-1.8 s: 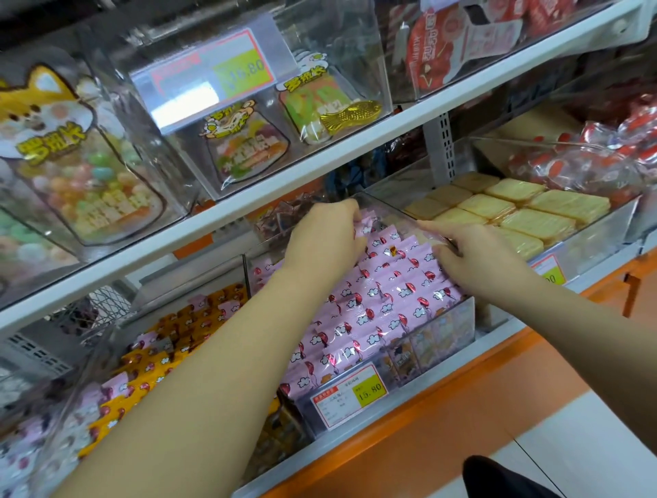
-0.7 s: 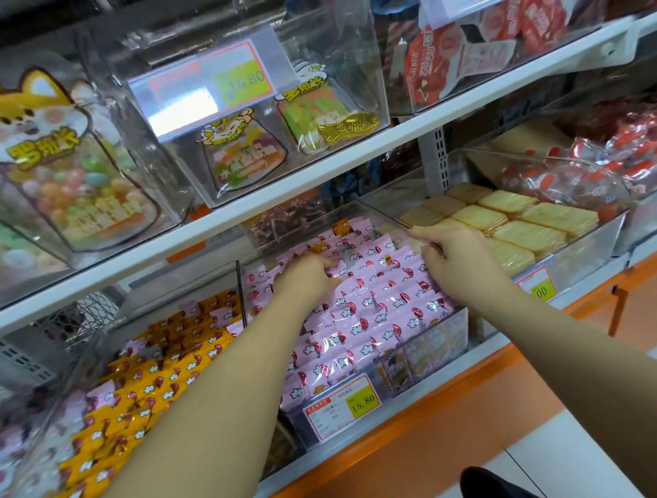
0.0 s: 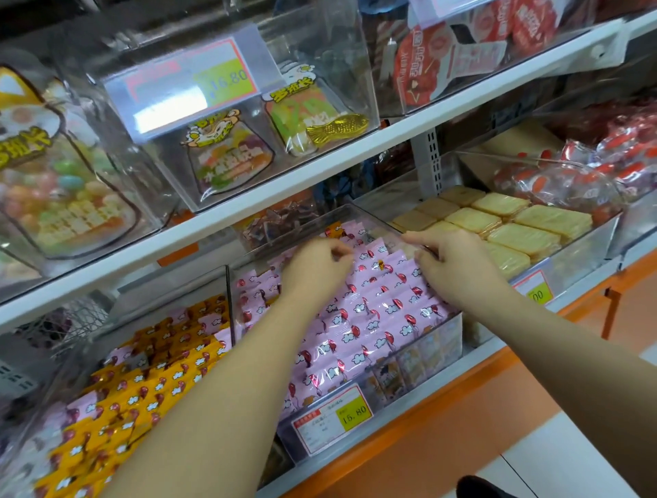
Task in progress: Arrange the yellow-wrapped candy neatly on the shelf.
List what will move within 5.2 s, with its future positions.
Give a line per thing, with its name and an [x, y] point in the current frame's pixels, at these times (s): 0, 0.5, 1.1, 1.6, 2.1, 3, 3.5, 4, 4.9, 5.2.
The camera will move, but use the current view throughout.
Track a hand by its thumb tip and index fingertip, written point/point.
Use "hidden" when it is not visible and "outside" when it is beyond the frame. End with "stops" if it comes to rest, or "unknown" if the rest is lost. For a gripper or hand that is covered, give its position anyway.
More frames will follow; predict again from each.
yellow-wrapped candy bar: [381, 265] [382, 264] [373, 241] [214, 314] [135, 394] [176, 401] [176, 401] [176, 401] [177, 401] [161, 413]
pink-wrapped candy bar: [223, 338] [223, 338] [223, 338] hidden hidden [229, 335] [197, 329] [183, 336] [274, 319] [258, 323]
left hand: [348, 258]/[357, 256] [377, 254]/[382, 262] [356, 233]/[361, 226] [152, 290]/[172, 299] [62, 418]/[73, 405] [231, 332]/[235, 320] [186, 305]/[193, 306] [154, 295]/[171, 295] [175, 373]/[173, 354] [174, 408]/[173, 359]
right hand: [419, 245]/[401, 227] [417, 244]/[400, 228] [423, 248]/[406, 232] [245, 350]/[242, 286] [141, 421]/[173, 370] [221, 369]/[224, 348] [218, 368]/[227, 343] [217, 372]/[224, 344] [288, 335]/[303, 297] [214, 380]/[219, 357]

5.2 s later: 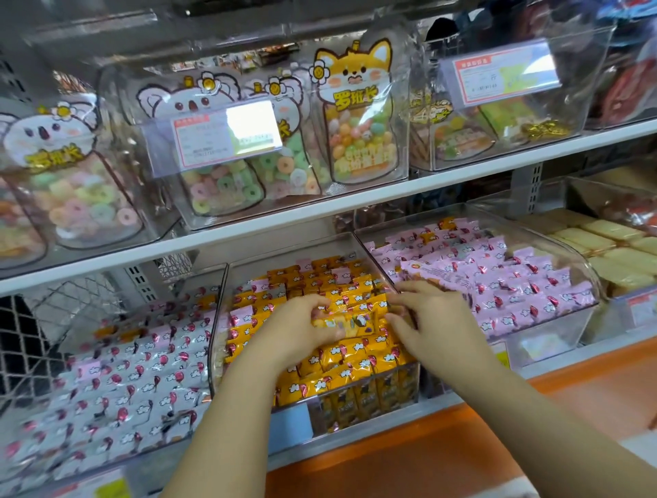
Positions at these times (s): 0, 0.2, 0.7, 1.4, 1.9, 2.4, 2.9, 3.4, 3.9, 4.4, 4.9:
yellow-wrapped candy bar: [345, 324] [337, 302] [350, 271] [368, 277] [370, 285] hidden hidden hidden hidden hidden hidden
pink-wrapped candy bar: [431, 273] [431, 273] [431, 273] [431, 273] [423, 272] [443, 273] [495, 242] [509, 223] [523, 222] [503, 245] hidden
left hand: [344, 326]/[333, 292] [334, 310]/[330, 282] [352, 269]/[331, 245] [375, 282]/[369, 262] [361, 281]/[368, 273] [420, 275]/[412, 233] [496, 234]/[483, 212] [525, 219]/[501, 197] [526, 213]/[517, 207] [499, 250]/[495, 258] [452, 246]/[455, 254]
right hand: [386, 310]/[383, 295] [400, 304]/[386, 285] [401, 305]/[387, 288] [399, 303]/[387, 284] [417, 287]/[408, 266] [464, 285]/[463, 255] [560, 298]/[572, 265] [594, 294]/[592, 251] [602, 300]/[595, 255] [599, 300]/[592, 255] [596, 299]/[589, 256]

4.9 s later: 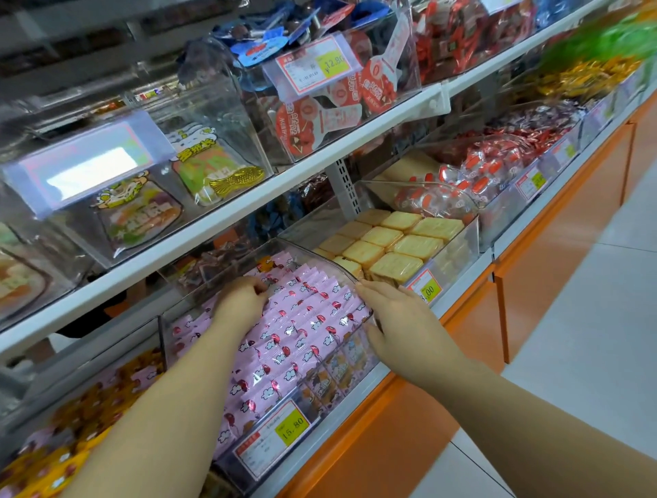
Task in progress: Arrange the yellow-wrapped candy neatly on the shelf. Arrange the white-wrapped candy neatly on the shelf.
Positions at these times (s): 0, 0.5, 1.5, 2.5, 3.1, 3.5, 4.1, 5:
white-wrapped candy bar: hidden [247, 276] outside outside hidden hidden outside outside
left hand: [261, 292]/[267, 298] [224, 256]/[224, 263] outside outside outside outside outside outside
right hand: [363, 313]/[349, 272] [360, 315]/[349, 275] outside outside outside outside outside outside

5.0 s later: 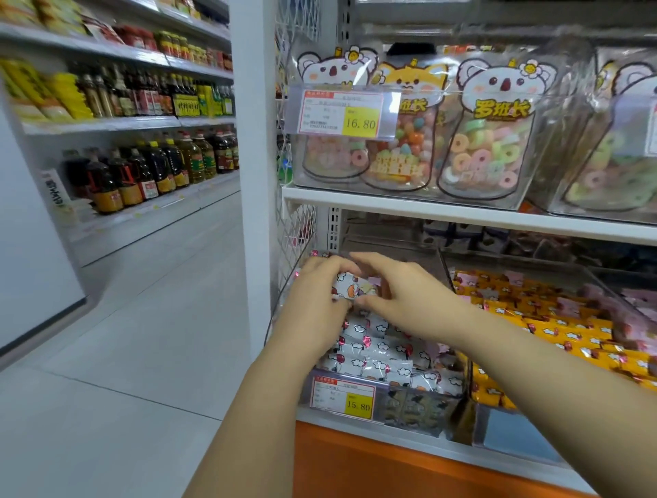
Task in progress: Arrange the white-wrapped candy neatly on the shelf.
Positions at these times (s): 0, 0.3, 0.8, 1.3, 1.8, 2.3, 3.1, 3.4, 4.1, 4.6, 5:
white-wrapped candy bar: [354, 286] [350, 255] [331, 269] [322, 285] hidden hidden hidden hidden hidden hidden hidden
pink-wrapped candy bar: hidden hidden [400, 295] [400, 295] [400, 295] [418, 322] outside outside outside outside outside
left hand: [348, 296]/[362, 268] [311, 267]/[320, 238] [301, 304]/[317, 280] [323, 321]/[330, 296] [320, 325]/[330, 288] [368, 317]/[374, 292] [556, 338]/[549, 307] [652, 375]/[645, 326] outside outside outside
right hand: [351, 295]/[341, 250] [346, 266]/[348, 241] [327, 270]/[335, 250] [331, 279]/[318, 262] [350, 274]/[331, 262] [395, 322]/[399, 303] [603, 399]/[594, 340] outside outside outside outside

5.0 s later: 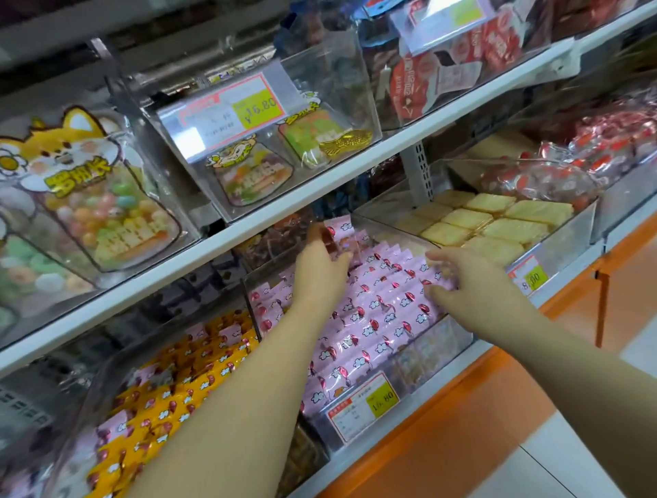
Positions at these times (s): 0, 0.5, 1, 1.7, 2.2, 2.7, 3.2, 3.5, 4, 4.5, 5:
pink-wrapped candy bar: [341, 234] [341, 239] [353, 258] hidden hidden hidden hidden hidden hidden hidden hidden
yellow-wrapped candy bar: hidden hidden hidden hidden [285, 305] [278, 295] [167, 350] [127, 425] [104, 462] [51, 489] [51, 489]
pink-wrapped candy bar: [113, 426] [113, 426] [113, 426] [113, 426] [113, 426] [113, 426] [113, 426] [113, 426] [113, 426] [114, 428] [99, 415]
left hand: [352, 243]/[332, 230] [350, 257]/[334, 251] [345, 260]/[350, 249] [265, 297]/[274, 287] [283, 303]/[286, 304] [271, 277]/[270, 280] [135, 350]/[149, 349] [95, 416]/[110, 403] [37, 465]/[50, 437] [56, 481]/[60, 441] [52, 483]/[50, 440]
right hand: [422, 282]/[422, 245] [420, 278]/[419, 250] [418, 281]/[416, 256] [344, 318]/[343, 287] [325, 329]/[323, 303] [325, 329]/[322, 302] [292, 338]/[284, 304] [240, 388]/[235, 351] [185, 437]/[184, 405] [101, 428]/[110, 395] [92, 394]/[94, 396]

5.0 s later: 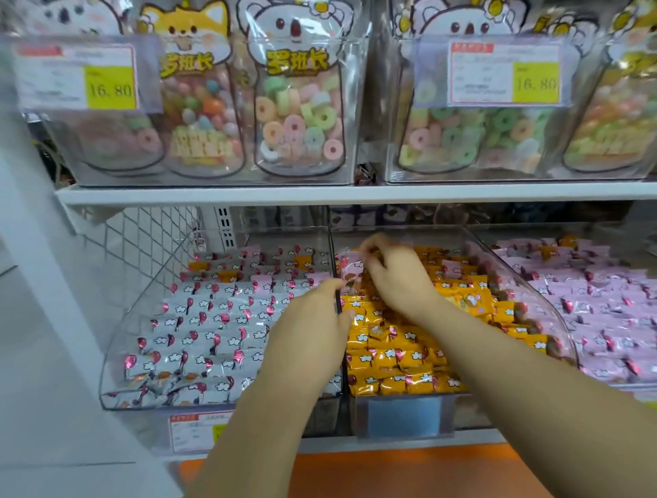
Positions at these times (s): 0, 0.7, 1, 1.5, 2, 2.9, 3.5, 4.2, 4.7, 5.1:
yellow-wrapped candy bar: [467, 302] [467, 302] [467, 302] [410, 308] [363, 263] [363, 288] hidden hidden hidden hidden
pink-wrapped candy bar: [350, 270] [501, 278] [523, 301] [506, 300] [506, 300] [506, 300] [494, 292] outside outside outside
left hand: [352, 302]/[343, 268] [350, 302]/[352, 278] [357, 307]/[355, 278] [349, 301]/[345, 275] [348, 301]/[346, 277] [350, 299]/[346, 271] [489, 333]/[484, 296] [622, 320]/[630, 265] outside outside
right hand: [363, 251]/[357, 253] [510, 296]/[517, 298] [505, 323]/[506, 283] [405, 302]/[389, 273] [367, 256]/[372, 234] [385, 286]/[375, 272] [509, 334]/[489, 310] outside outside outside

